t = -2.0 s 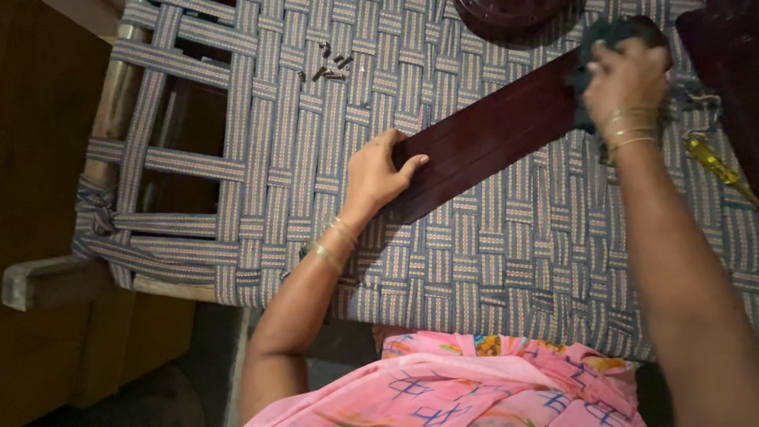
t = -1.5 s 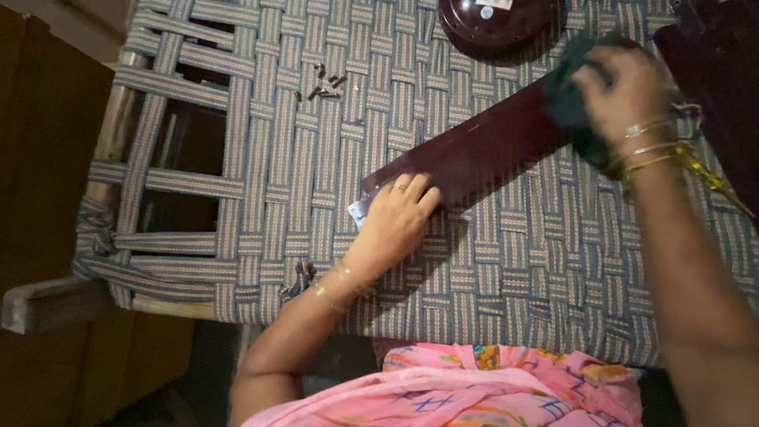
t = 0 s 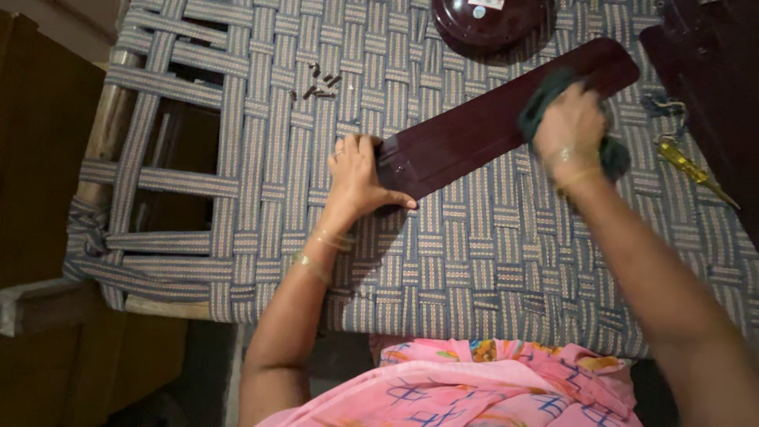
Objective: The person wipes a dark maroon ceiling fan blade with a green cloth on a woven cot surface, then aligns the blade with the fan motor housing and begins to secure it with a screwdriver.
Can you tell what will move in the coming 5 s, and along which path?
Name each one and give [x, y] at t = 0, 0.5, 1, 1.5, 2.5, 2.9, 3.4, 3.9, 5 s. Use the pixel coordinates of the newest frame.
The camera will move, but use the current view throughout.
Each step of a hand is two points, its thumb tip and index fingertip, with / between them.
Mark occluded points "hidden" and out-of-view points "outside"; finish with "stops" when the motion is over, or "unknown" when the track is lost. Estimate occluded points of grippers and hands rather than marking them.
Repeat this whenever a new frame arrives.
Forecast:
maroon fan blade: [504, 121] [470, 116] [259, 81] [263, 80] [280, 72] stops
maroon fan blade: [712, 101] [712, 101] [712, 101] [712, 101] [712, 101] [712, 101] [712, 101] outside outside
dark green cloth: [563, 115] [507, 155] [496, 162] [498, 167] [585, 185] [704, 195] [626, 195] [585, 199] [584, 216]
left hand: [411, 206]/[373, 143] [377, 167]/[355, 164] [225, 121]/[220, 133] [239, 132]/[214, 128] [559, 226]/[565, 157] [675, 230]/[687, 183] [658, 37]/outside [662, 29]/[635, 2] outside
right hand: [555, 118]/[568, 112] [513, 153]/[516, 145] [503, 152]/[503, 144] [502, 163]/[505, 156] [703, 179]/outside [699, 163]/[705, 133] [614, 236]/[608, 175] [601, 239]/[586, 217] [599, 241]/[582, 221]

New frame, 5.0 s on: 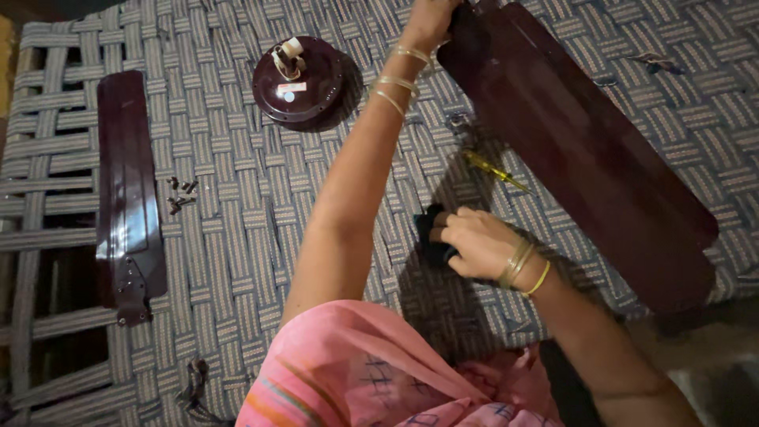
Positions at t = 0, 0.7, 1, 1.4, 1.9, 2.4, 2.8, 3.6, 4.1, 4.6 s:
maroon fan blade: [575, 166] [515, 243] [471, 189] [346, 147] [316, 189] [287, 200] [254, 217] [247, 222] [278, 207] [305, 187]
dark green cloth: [436, 235] [436, 221] [436, 256] [437, 258] [399, 229] [190, 273] [221, 248] [250, 241] [338, 145] [250, 225]
left hand: [466, 3]/[460, 1] [400, 105]/[399, 99] [262, 168]/[257, 163] [197, 259]/[191, 258] [198, 266]/[196, 260] [207, 275]/[201, 254] [206, 269]/[206, 250] [221, 266]/[206, 258] [231, 268]/[203, 255] [235, 265]/[209, 251]
right hand: [456, 256]/[437, 240] [433, 254]/[422, 247] [432, 297]/[418, 279] [440, 293]/[433, 257] [409, 258]/[401, 231] [196, 303]/[177, 277] [231, 281]/[208, 255] [246, 253]/[248, 240] [326, 156]/[327, 152] [232, 249]/[236, 241]

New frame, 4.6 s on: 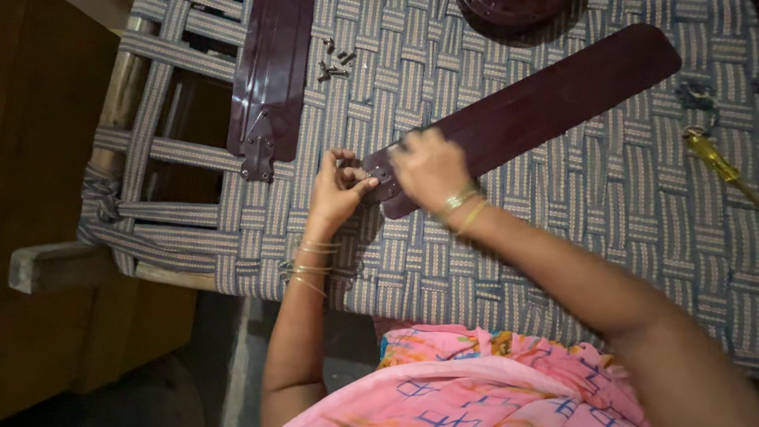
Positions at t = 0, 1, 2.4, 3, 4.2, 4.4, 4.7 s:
maroon fan blade: [522, 119] [510, 122] [511, 115] [500, 132] [487, 135] [500, 130] [500, 132]
dark green cloth: [421, 142] [588, 126] [542, 148] [559, 109] [504, 103] [634, 49] [535, 137]
left hand: [374, 180]/[352, 156] [376, 180]/[358, 155] [376, 177]/[366, 153] [377, 181]/[369, 155] [430, 208]/[421, 133] [432, 202]/[417, 127] [431, 204]/[420, 126]
right hand: [395, 161]/[397, 155] [542, 109]/[542, 99] [496, 145]/[506, 141] [540, 121]/[531, 100] [495, 125]/[492, 123] [621, 61]/[614, 58] [485, 141]/[497, 144]

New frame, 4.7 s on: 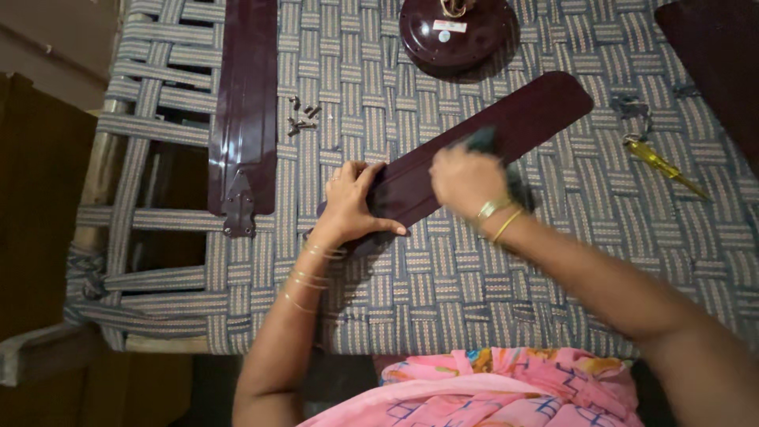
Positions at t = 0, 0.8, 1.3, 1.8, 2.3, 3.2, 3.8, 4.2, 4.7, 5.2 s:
dark green cloth: [492, 157] [497, 169] [503, 173] [603, 133] [545, 139] [556, 135] [542, 174] [581, 112] [527, 166] [472, 190]
right hand: [446, 167]/[458, 167] [448, 170]/[457, 165] [461, 181]/[460, 179] [551, 105]/[558, 114] [533, 149]/[536, 145] [537, 132]/[544, 135] [485, 164]/[489, 169] [576, 81]/[581, 88] [470, 137]/[478, 141] [411, 174]/[416, 177]

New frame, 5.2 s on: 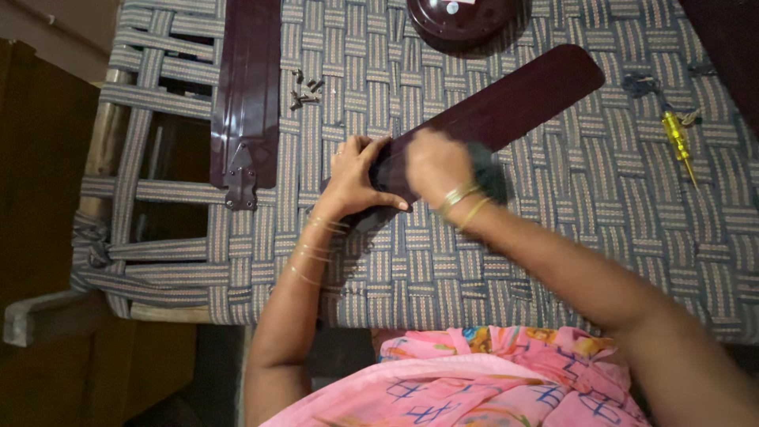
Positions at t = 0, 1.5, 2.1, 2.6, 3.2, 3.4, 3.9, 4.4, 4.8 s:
maroon fan blade: [463, 130] [461, 135] [460, 135] [461, 131] [462, 134] [464, 128] [478, 123] stops
dark green cloth: [478, 170] [583, 93] [575, 92] [491, 158] [530, 139] [458, 173] [604, 74] [404, 172] [600, 82]
left hand: [403, 211]/[385, 136] [404, 213]/[385, 138] [405, 217]/[384, 141] [403, 214]/[383, 138] [405, 214]/[385, 137] [398, 202]/[386, 136] [364, 222]/[332, 174] [357, 218]/[324, 177] [358, 209]/[324, 190]
right hand: [416, 153]/[421, 155] [553, 61]/[559, 63] [543, 61]/[549, 61] [423, 157]/[432, 157] [458, 119]/[476, 115] [385, 172]/[393, 167] [541, 36]/[548, 38] [363, 195]/[348, 172] [590, 67]/[592, 51]

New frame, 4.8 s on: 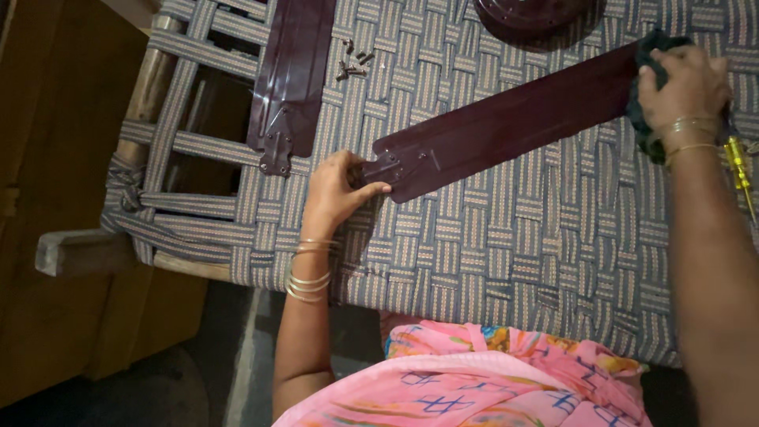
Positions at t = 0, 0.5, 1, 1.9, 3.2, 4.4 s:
maroon fan blade: [528, 119] [550, 106] [549, 132] [553, 123] [543, 129] [551, 122]
dark green cloth: [658, 95] [682, 92] [674, 81] [479, 124] [568, 90] [512, 172]
left hand: [390, 191]/[358, 168] [381, 180]/[375, 178] [408, 233]/[395, 165] [399, 224]/[391, 164] [392, 172]/[386, 158] [448, 220]/[431, 127]
right hand: [650, 78]/[655, 62] [718, 46]/[741, 34] [672, 63]/[701, 54] [507, 161]/[491, 136] [529, 127]/[567, 129] [444, 164]/[455, 159]

